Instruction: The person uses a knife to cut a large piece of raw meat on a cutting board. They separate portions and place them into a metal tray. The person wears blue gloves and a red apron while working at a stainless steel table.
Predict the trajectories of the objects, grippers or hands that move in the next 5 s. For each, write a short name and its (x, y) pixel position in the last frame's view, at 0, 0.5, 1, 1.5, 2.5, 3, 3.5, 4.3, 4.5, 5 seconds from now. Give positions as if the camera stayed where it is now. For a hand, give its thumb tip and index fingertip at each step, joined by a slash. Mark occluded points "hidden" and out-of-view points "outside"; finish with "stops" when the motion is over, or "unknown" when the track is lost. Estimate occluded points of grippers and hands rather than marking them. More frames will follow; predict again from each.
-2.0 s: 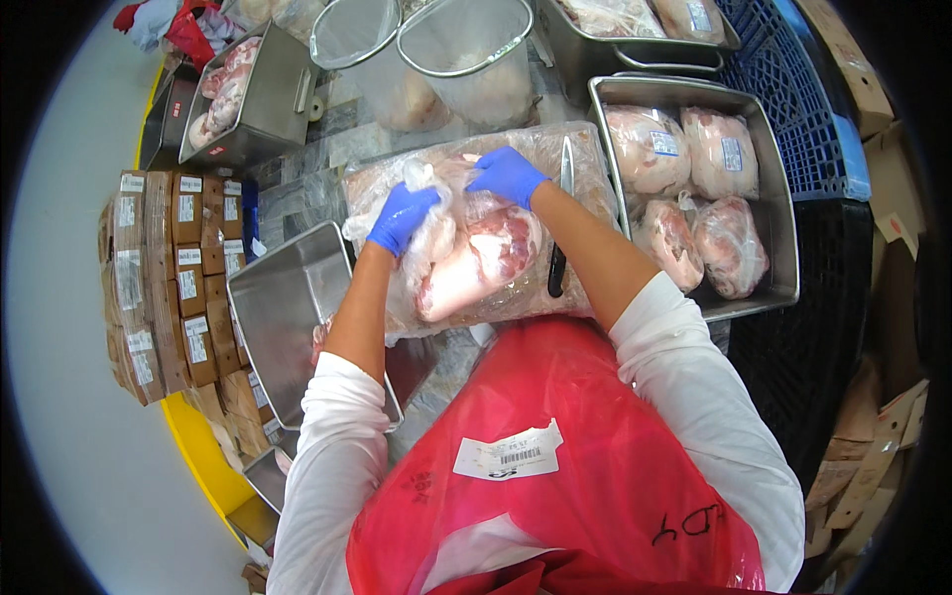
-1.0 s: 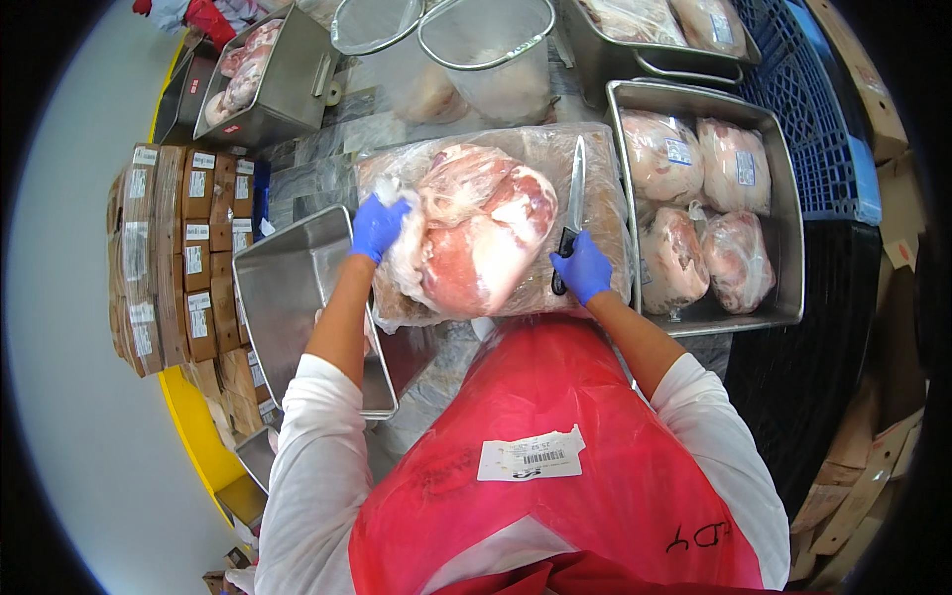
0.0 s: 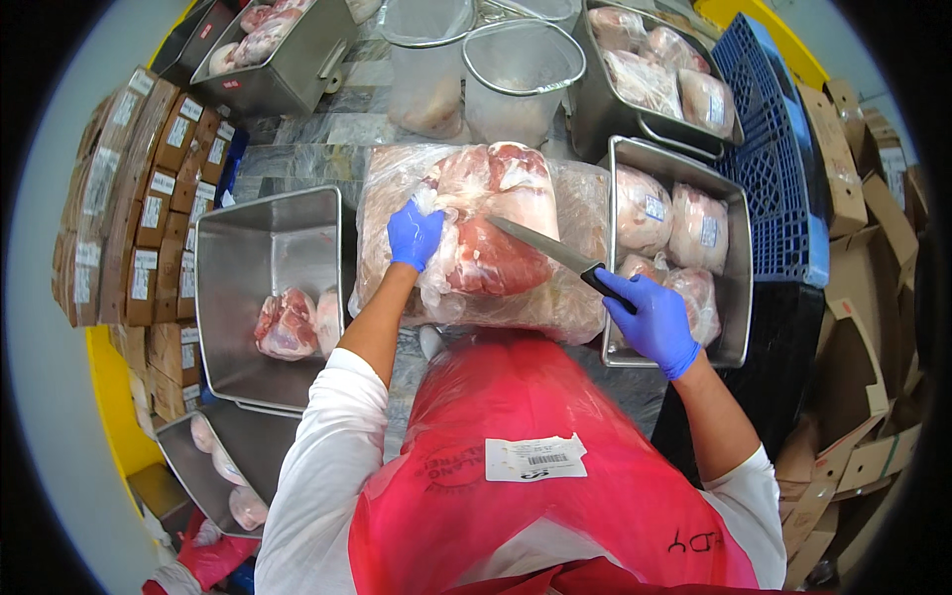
large piece of raw meat: (497, 220) (504, 214) (503, 199) (501, 203) (506, 224) (511, 223) (515, 218) (525, 225) (524, 227) (522, 241)
black-handled knife: (562, 254) (545, 221) (565, 253) (552, 235) (548, 262) (536, 251) (546, 261) (560, 179) (558, 177) (574, 250)
crumpled clear plastic meat wrapper: (437, 231) (452, 242) (444, 239) (430, 226) (445, 206) (441, 222) (451, 201) (469, 211) (466, 213) (460, 219)
left hand: (441, 211)/(427, 192) (451, 209)/(434, 200) (448, 206)/(437, 195) (435, 184)/(429, 173) (442, 177)/(433, 176) (430, 198)/(427, 196) (441, 176)/(434, 176) (454, 186)/(448, 181) stops
right hand: (611, 302)/(604, 273) (591, 248)/(581, 229) (600, 304)/(594, 274) (603, 273)/(586, 245) (590, 305)/(581, 276) (575, 292)/(561, 258) (584, 313)/(578, 280) (600, 182)/(591, 165) (601, 172)/(592, 159) (610, 305)/(607, 267)

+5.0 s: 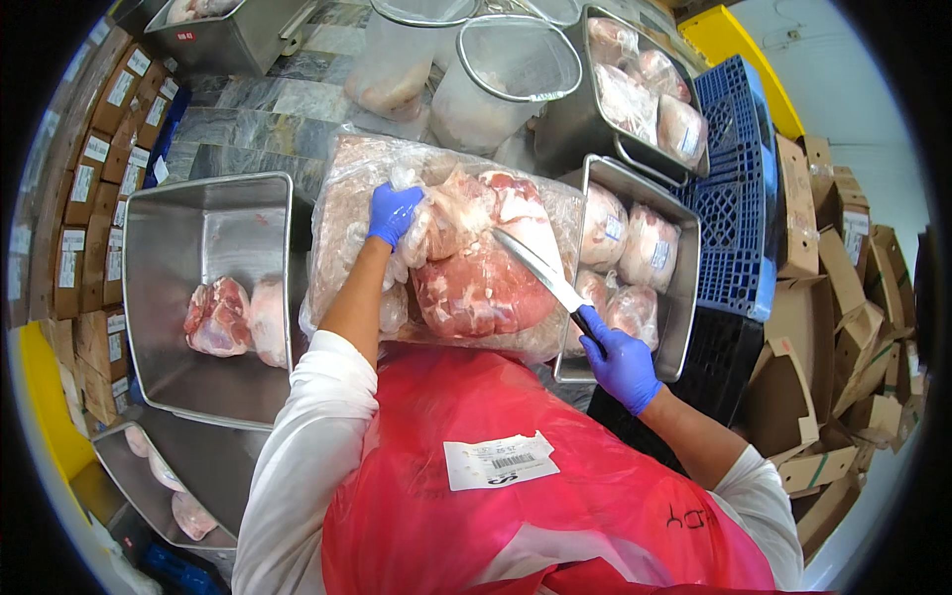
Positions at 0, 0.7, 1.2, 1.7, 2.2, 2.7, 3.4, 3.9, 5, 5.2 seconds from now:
large piece of raw meat: (486, 256) (506, 269) (503, 266) (472, 234) (464, 239) (468, 244) (482, 246) (459, 238) (486, 261) (481, 257)
black-handled knife: (552, 283) (556, 334) (584, 328) (536, 295) (504, 282) (548, 330) (545, 252) hidden (580, 313) (580, 313)
crumpled clear plastic meat wrapper: (422, 225) (440, 246) (418, 237) (389, 224) (381, 230) (432, 195) (419, 270) (417, 291) (443, 290) (435, 285)
left hand: (418, 189)/(414, 185) (454, 207)/(457, 202) (426, 186)/(431, 181) (388, 222)/(378, 204) (391, 244)/(375, 215) (441, 199)/(425, 178) (460, 313)/(461, 286) (485, 314)/(493, 275) (455, 304)/(461, 271) (446, 305)/(443, 266)
right hand: (584, 343)/(586, 306) (561, 377)/(564, 344) (586, 361)/(586, 331) (565, 325)/(547, 299) (534, 301)/(529, 280) (570, 385)/(578, 362) (539, 293)/(550, 279) (423, 188)/(425, 175) (502, 292)/(495, 274) (485, 282)/(485, 259)

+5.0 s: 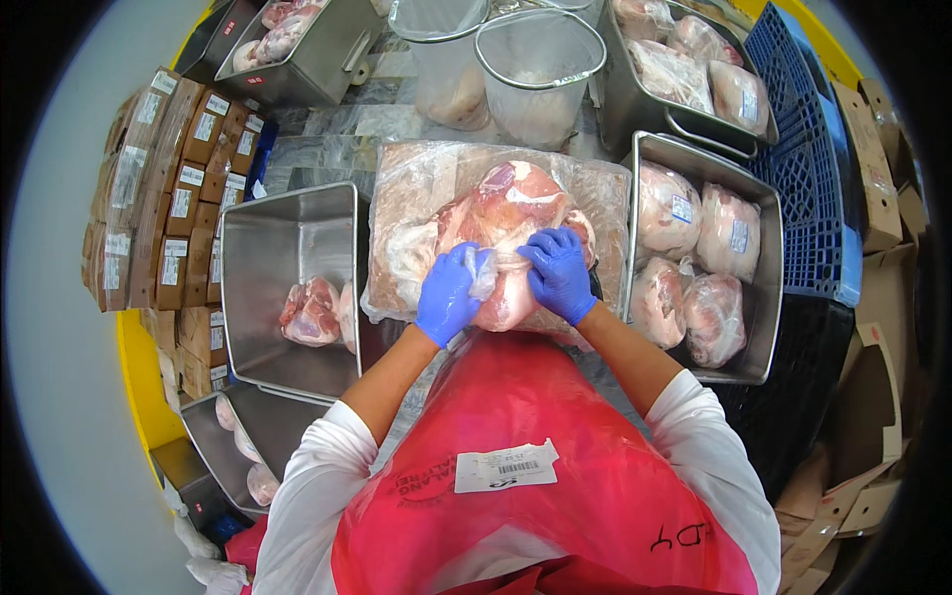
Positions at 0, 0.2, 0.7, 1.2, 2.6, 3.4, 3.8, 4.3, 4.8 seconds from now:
black-handled knife: (593, 278) (593, 278) (593, 278) (593, 278) (581, 237) (611, 298) (601, 268) (598, 261) (578, 291)
crumpled clear plastic meat wrapper: (473, 268) (467, 263) (496, 258) (508, 276) (434, 206) (481, 174) (501, 171) (500, 172) (490, 171)
left hand: (486, 281)/(489, 249) (479, 283)/(473, 246) (496, 280)/(493, 225) (503, 295)/(522, 256) (435, 265)/(419, 207) (488, 204)/(444, 169) (503, 189)/(463, 154) (496, 193)/(467, 163) (472, 186)/(454, 161)
right hand: (533, 268)/(523, 250) (515, 259)/(513, 237) (517, 258)/(524, 242) (526, 286)/(531, 271) (591, 298)/(605, 282) (642, 363)/(654, 325) (653, 316)/(643, 285) (648, 313)/(632, 276) (591, 347)/(595, 322)

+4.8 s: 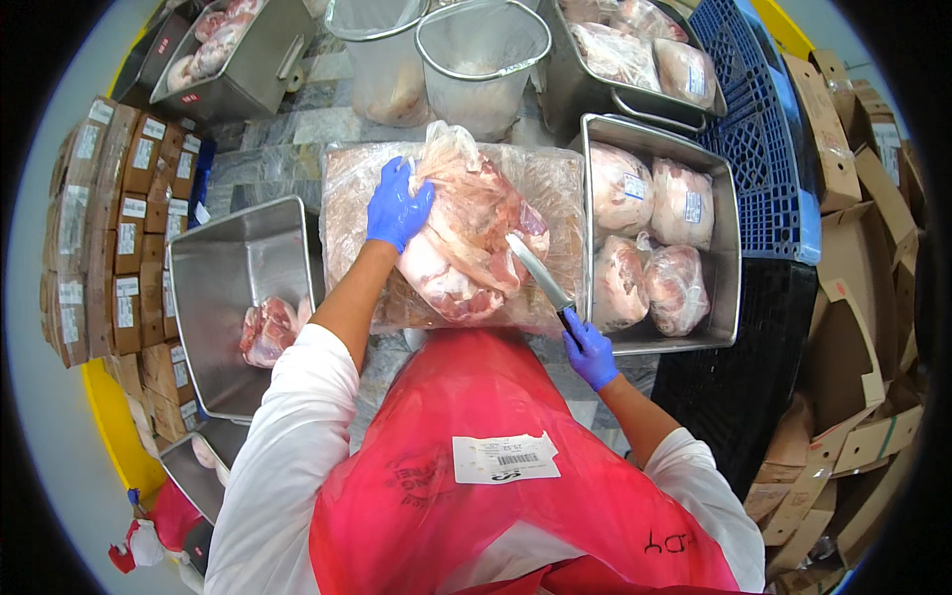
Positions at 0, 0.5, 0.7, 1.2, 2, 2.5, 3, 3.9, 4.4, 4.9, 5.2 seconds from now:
large piece of raw meat: (470, 235) (450, 212) (452, 212) (467, 214) (453, 226) (441, 219) (445, 217) (460, 223) (443, 226) (453, 222) (461, 221)
black-handled knife: (546, 283) (527, 277) (539, 284) (584, 249) (537, 284) (524, 270) (557, 294) (541, 260) (521, 298) (547, 311) (551, 281)
crumpled clear plastic meat wrapper: (445, 168) (400, 150) (401, 154) (419, 153) (410, 162) (364, 168) (360, 199) (416, 164) (399, 161) (405, 163) (412, 163)
left hand: (428, 186)/(406, 161) (381, 162)/(385, 148) (381, 160)/(359, 150) (398, 161)/(377, 144) (388, 166)/(375, 155) (353, 189)/(349, 167) (328, 223)/(316, 203) (392, 162)/(379, 147) (375, 157)/(370, 148) (376, 162)/(374, 155) (383, 163)/(378, 152)
right hand: (563, 335)/(565, 311) (533, 325)/(539, 299) (554, 343)/(556, 312) (633, 290)/(621, 264) (555, 332)/(558, 306) (527, 323)/(537, 299) (574, 349)/(578, 320) (605, 305)/(585, 270) (551, 342)/(546, 317) (578, 373)/(577, 342) (602, 329)/(590, 294)

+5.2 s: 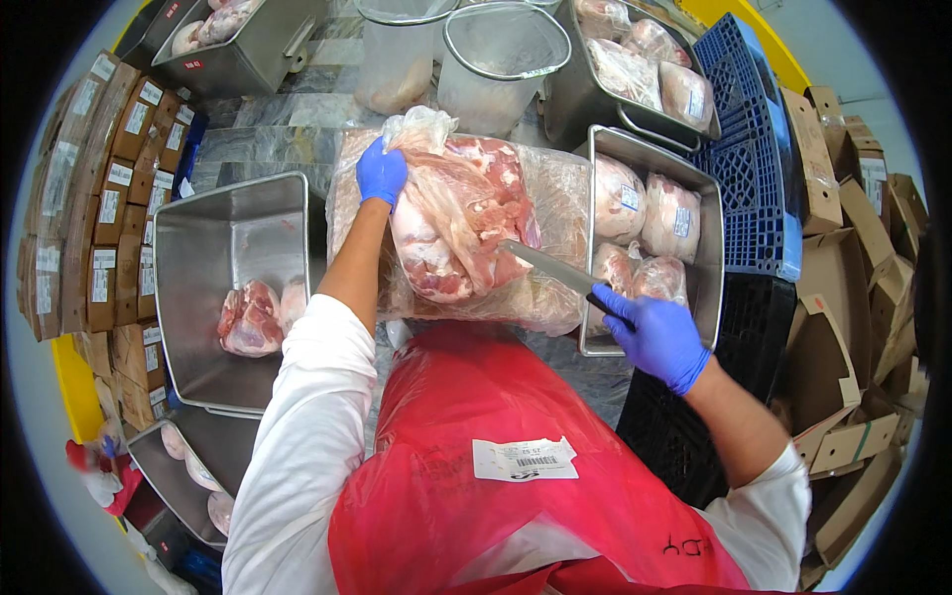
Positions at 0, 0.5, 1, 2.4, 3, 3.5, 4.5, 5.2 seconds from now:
large piece of raw meat: (464, 216) (461, 220) (441, 212) (469, 219) (449, 226) (449, 229) (467, 226) (447, 219)
black-handled knife: (567, 275) (535, 289) (511, 292) (549, 277) (519, 289) (546, 300) (547, 302) (537, 306)
crumpled clear plastic meat wrapper: (421, 153) (408, 165) (362, 180) (426, 160) (421, 154) (404, 164) (420, 163) (399, 161)
left hand: (393, 150)/(387, 139) (373, 163)/(367, 161) (357, 202)/(362, 194) (407, 153)/(394, 141) (409, 139)/(394, 130) (384, 157)/(365, 150) (395, 155)/(378, 143) (379, 155)/(364, 144)
right hand: (611, 323)/(601, 289) (550, 333)/(553, 305) (518, 339)/(528, 311) (610, 330)/(583, 291) (573, 322)/(554, 299) (591, 346)/(578, 315) (607, 353)/(586, 325) (574, 349)/(567, 325)

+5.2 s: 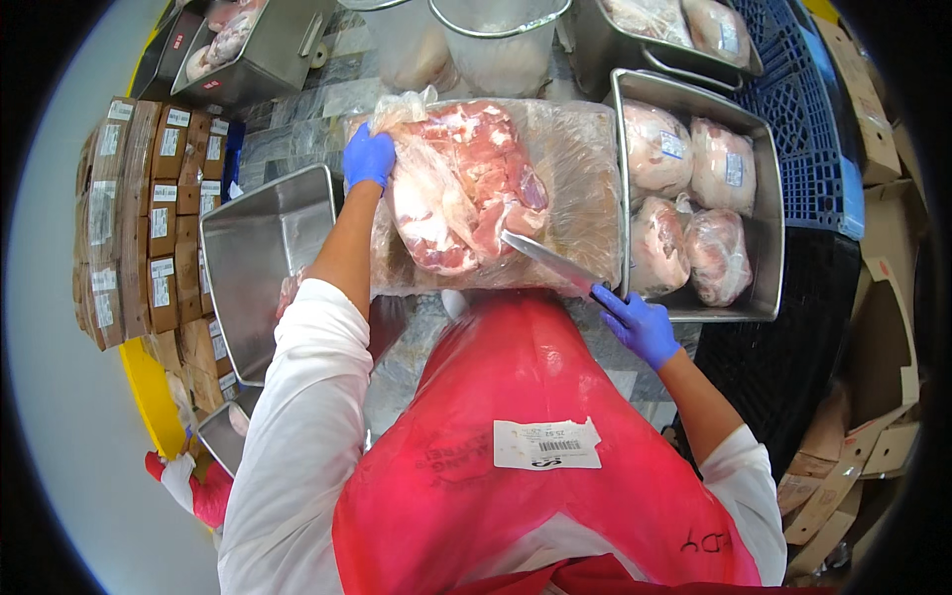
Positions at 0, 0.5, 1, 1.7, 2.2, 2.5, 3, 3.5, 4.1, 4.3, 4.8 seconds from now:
large piece of raw meat: (466, 186) (480, 182) (484, 183) (473, 167) (469, 162) (470, 153) (472, 164) (476, 169) (470, 173) stops
black-handled knife: (564, 269) (560, 283) (536, 272) (551, 278) (533, 274) (529, 277) (543, 295) (556, 305) (595, 212) (573, 228) (573, 228)
crumpled clear plastic meat wrapper: (406, 137) (416, 136) (419, 135) (398, 136) (385, 142) (386, 139) (386, 159) (429, 134) (404, 189) (407, 184) (401, 238)
left hand: (383, 135)/(371, 127) (392, 137)/(383, 129) (396, 142)/(384, 136) (379, 149)/(370, 146) (372, 153)/(363, 151) (377, 155)/(374, 156) (362, 185)/(341, 152) (469, 207)/(468, 177) (443, 233)/(436, 227) (438, 228)/(429, 228) (438, 265)/(429, 268)
right hand: (607, 315)/(596, 289) (633, 332)/(621, 299) (608, 316)/(601, 284) (595, 320)/(596, 287) (533, 316)/(544, 293) (520, 314)/(533, 291) (543, 324)/(556, 297) (560, 343)/(573, 315) (590, 252)/(607, 224) (548, 229)/(554, 192) (470, 241)/(470, 224)

